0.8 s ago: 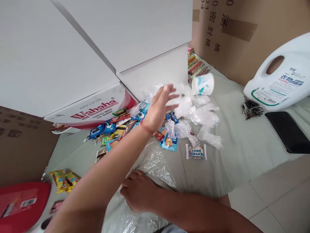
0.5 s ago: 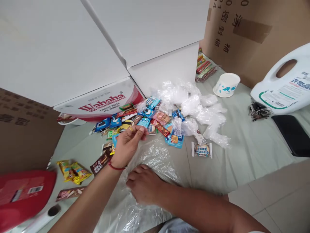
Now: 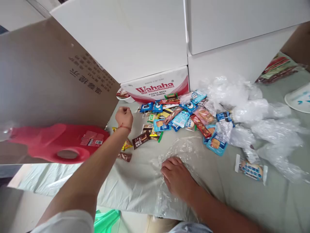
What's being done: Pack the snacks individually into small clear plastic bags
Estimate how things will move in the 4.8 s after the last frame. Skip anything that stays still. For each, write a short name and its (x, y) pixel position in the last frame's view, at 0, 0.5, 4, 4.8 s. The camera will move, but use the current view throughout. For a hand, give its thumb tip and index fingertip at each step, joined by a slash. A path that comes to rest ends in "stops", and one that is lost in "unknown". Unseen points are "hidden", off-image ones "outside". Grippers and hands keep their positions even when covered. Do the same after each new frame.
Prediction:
white plastic bowl: (126, 96) (123, 105) (307, 87) (307, 87)
bunch of wrapped snacks: (123, 95) (121, 101) (168, 111) (168, 111)
clear plastic bag: (178, 175) (178, 175) (178, 175) (175, 168)
left hand: (128, 107)/(129, 106) (130, 108)/(127, 108) (174, 170)/(176, 168) (155, 145)/(151, 146)

